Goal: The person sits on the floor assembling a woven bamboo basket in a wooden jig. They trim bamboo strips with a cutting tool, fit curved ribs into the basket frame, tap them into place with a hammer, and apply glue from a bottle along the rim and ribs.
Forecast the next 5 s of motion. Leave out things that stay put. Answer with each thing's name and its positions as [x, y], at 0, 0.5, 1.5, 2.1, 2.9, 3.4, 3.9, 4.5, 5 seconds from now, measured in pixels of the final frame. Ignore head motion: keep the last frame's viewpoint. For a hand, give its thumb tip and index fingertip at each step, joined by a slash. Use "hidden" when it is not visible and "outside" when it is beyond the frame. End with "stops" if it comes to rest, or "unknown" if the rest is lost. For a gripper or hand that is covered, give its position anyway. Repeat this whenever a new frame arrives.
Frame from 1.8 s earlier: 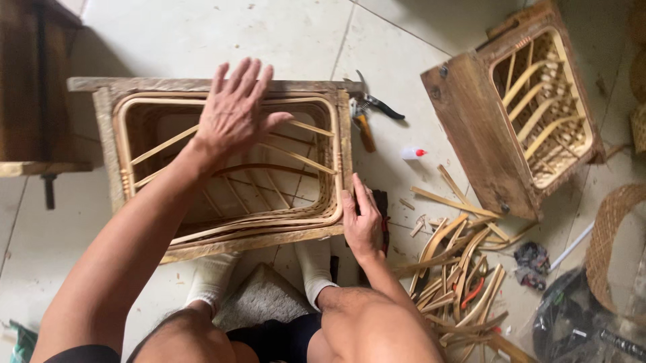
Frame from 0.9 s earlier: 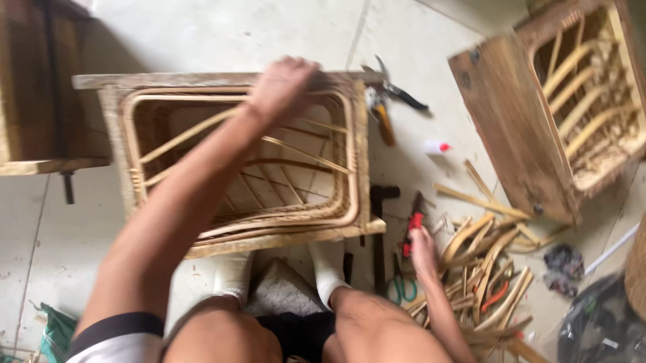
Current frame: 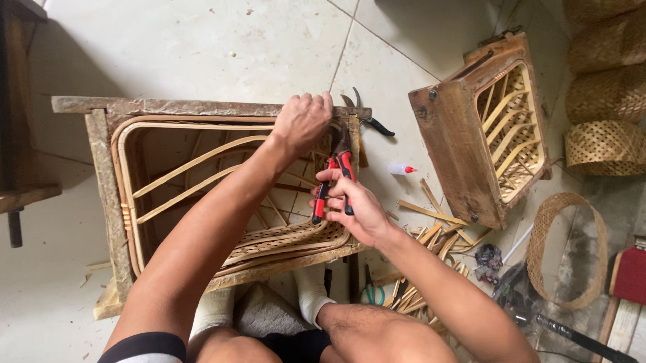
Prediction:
wooden jig with woven basket: [227, 197] [226, 193] [248, 190] [231, 182] [216, 184] [217, 184] [214, 187] [224, 175] [222, 177]
red and black pliers: [338, 169] [341, 171] [382, 253] [382, 237] [376, 239] [417, 244] [379, 291] [315, 259] [312, 256]
left hand: [316, 115]/[317, 101] [315, 119]/[314, 100] [284, 215]/[270, 165] [262, 271]/[262, 243] [333, 243]/[327, 234] [334, 221]/[334, 215] [350, 219]/[336, 220] [348, 224]/[334, 226] [348, 226]/[333, 227]
right hand: [337, 187]/[322, 176] [346, 189]/[329, 186] [372, 267]/[379, 269] [372, 245]/[379, 239] [370, 252]/[385, 237] [424, 269]/[411, 261] [428, 330]/[401, 307] [317, 272]/[300, 250] [313, 265]/[304, 254]

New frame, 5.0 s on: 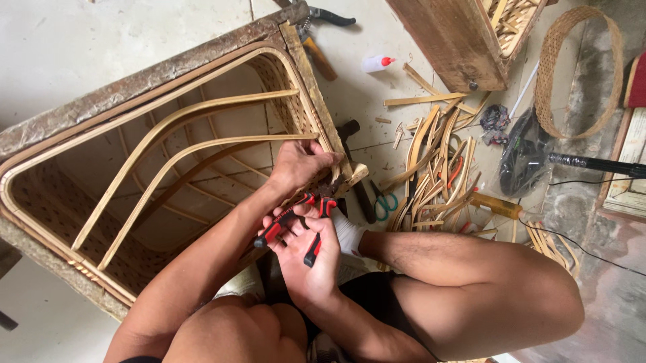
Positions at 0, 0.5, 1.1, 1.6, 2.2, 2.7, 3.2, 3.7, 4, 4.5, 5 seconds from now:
wooden jig with woven basket: [177, 163] [174, 167] [174, 168] [173, 168] [183, 176] [199, 160] [186, 167] [193, 158] [193, 152] [177, 174] [190, 158]
red and black pliers: [308, 212] [314, 211] [319, 210] [421, 192] [355, 160] [375, 146] [386, 170] [369, 170] stops
long flat bamboo strip: [425, 99] [425, 99] [425, 99] [425, 99] [425, 99] [425, 99] [425, 99] [425, 99] [434, 117] [411, 126] [411, 126]
left hand: [337, 157]/[322, 164] [338, 155]/[323, 164] [339, 156]/[321, 164] [314, 187]/[316, 179] [325, 193]/[318, 190] [302, 222]/[276, 186] [266, 238]/[248, 220] [250, 245]/[231, 217] [249, 246]/[229, 217] [255, 246]/[240, 212] [248, 246]/[233, 224]
right hand: [313, 220]/[300, 211] [318, 227]/[300, 214] [325, 224]/[312, 221] [423, 251]/[397, 236] [390, 144]/[368, 130] [399, 142]/[387, 124] [380, 180]/[387, 177] [380, 136]/[388, 122] [375, 117]/[374, 114] [408, 81]/[410, 75] [428, 141]/[428, 131]

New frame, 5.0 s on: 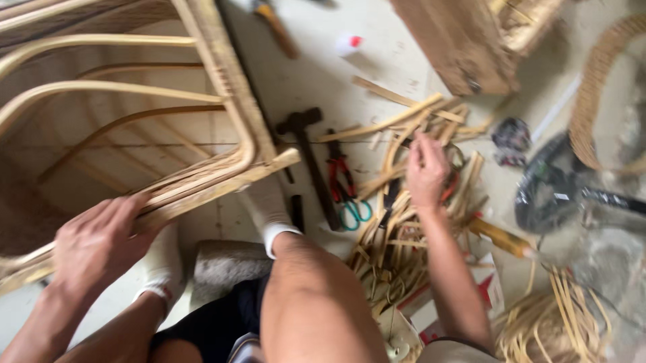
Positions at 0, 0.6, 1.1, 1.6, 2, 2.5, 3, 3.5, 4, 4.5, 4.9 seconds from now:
wooden jig with woven basket: [106, 116] [116, 104] [114, 105] [117, 103] [115, 107] [113, 106] [115, 106] [115, 105] [98, 120] [134, 112] [100, 127]
curved bamboo rib strip: hidden hidden hidden hidden hidden hidden hidden [393, 173] [415, 150] [209, 76] [207, 79]
left hand: [162, 224]/[145, 196] [155, 218]/[135, 195] [156, 219]/[137, 194] [162, 217]/[140, 192] [163, 218]/[141, 189] [161, 220]/[142, 188] [160, 221]/[138, 191] [160, 223]/[138, 181] [175, 217]/[160, 195] [176, 210]/[174, 192] [162, 222]/[165, 198]
right hand: [411, 146]/[412, 134] [414, 143]/[426, 145] [430, 147]/[432, 148] [423, 149]/[415, 159] [411, 144]/[410, 150] [423, 136]/[431, 123] [404, 120]/[405, 115] [394, 178]/[397, 167] [411, 136]/[407, 132] outside [200, 5]/outside

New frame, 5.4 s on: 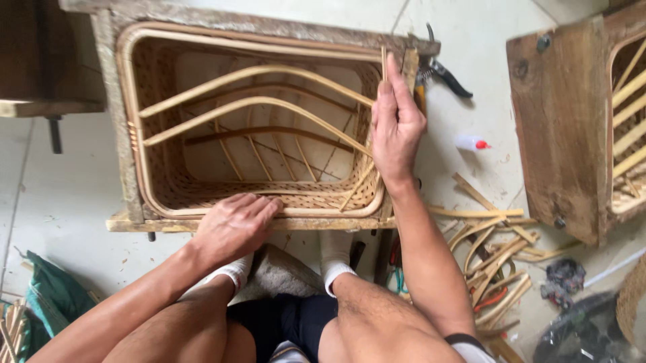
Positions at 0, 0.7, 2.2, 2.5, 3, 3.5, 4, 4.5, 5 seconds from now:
wooden jig with woven basket: [257, 121] [258, 131] [247, 128] [261, 128] [285, 126] [266, 125] [273, 127] [272, 126] [269, 123]
curved bamboo rib strip: [378, 141] [374, 138] [357, 137] [377, 128] stops
curved bamboo rib strip: hidden hidden hidden hidden [476, 228] [511, 213] [342, 140] [342, 139] [335, 135]
left hand: [263, 220]/[275, 202] [345, 68]/[310, 35] [311, 68]/[286, 38] [312, 61]/[297, 34] [270, 205]/[276, 155] [266, 226]/[265, 201] [267, 229]/[268, 206] [264, 229]/[269, 204] [291, 98]/[308, 63]
right hand: [382, 89]/[388, 58] [360, 91]/[365, 66] [333, 90]/[333, 65] [390, 130]/[406, 105] [473, 223]/[471, 225] [539, 178]/[535, 161] [346, 96]/[348, 67] [351, 93]/[354, 64] [328, 88]/[331, 60]

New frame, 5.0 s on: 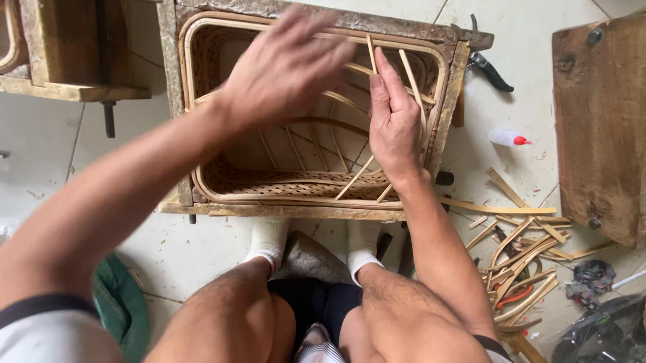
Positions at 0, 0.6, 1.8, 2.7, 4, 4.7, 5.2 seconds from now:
wooden jig with woven basket: [313, 113] [309, 119] [302, 110] [328, 116] hidden [315, 116] [314, 107]
curved bamboo rib strip: [378, 126] [349, 122] [394, 119] stops
curved bamboo rib strip: hidden hidden [567, 251] [358, 119] [360, 120] [344, 127] [356, 122]
left hand: [335, 88]/[357, 53] [312, 59]/[361, 34] [287, 213]/[295, 187] [303, 214]/[309, 196] unknown
right hand: [374, 79]/[378, 50] [339, 72]/[343, 45] [591, 229]/[593, 216] [356, 76]/[365, 46] [347, 72]/[350, 44] [318, 85]/[335, 49] [509, 249]/[509, 246]

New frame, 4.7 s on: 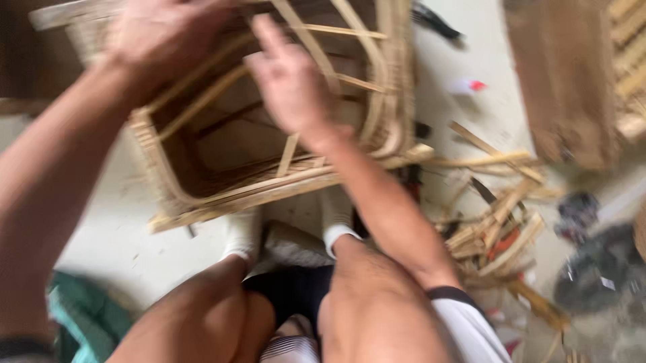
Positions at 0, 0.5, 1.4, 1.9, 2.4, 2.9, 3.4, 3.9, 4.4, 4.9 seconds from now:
wooden jig with woven basket: [257, 96] [268, 91] [272, 91] [272, 92] [292, 89] [293, 91] [289, 90] [292, 87] [252, 95] [242, 93]
curved bamboo rib strip: hidden hidden [473, 237] [313, 91] [259, 98] [258, 96] [251, 96] [252, 103] [222, 93] [222, 93]
left hand: [217, 15]/[231, 6] [225, 205]/[220, 172] [217, 202]/[213, 178] [246, 209]/[238, 182] [246, 213]/[242, 184] [250, 216]/[239, 182] [172, 29]/[172, 1] [173, 34]/[193, 8] [224, 188]/[237, 163] [224, 207]/[255, 186]
right hand: [249, 60]/[259, 19] [488, 198]/[489, 195] [500, 231]/[501, 231] [291, 11]/outside [229, 29]/outside [232, 32]/[226, 1] [212, 44]/[205, 14] [202, 46]/[199, 22] [470, 140]/[482, 116] [370, 186]/[389, 181]

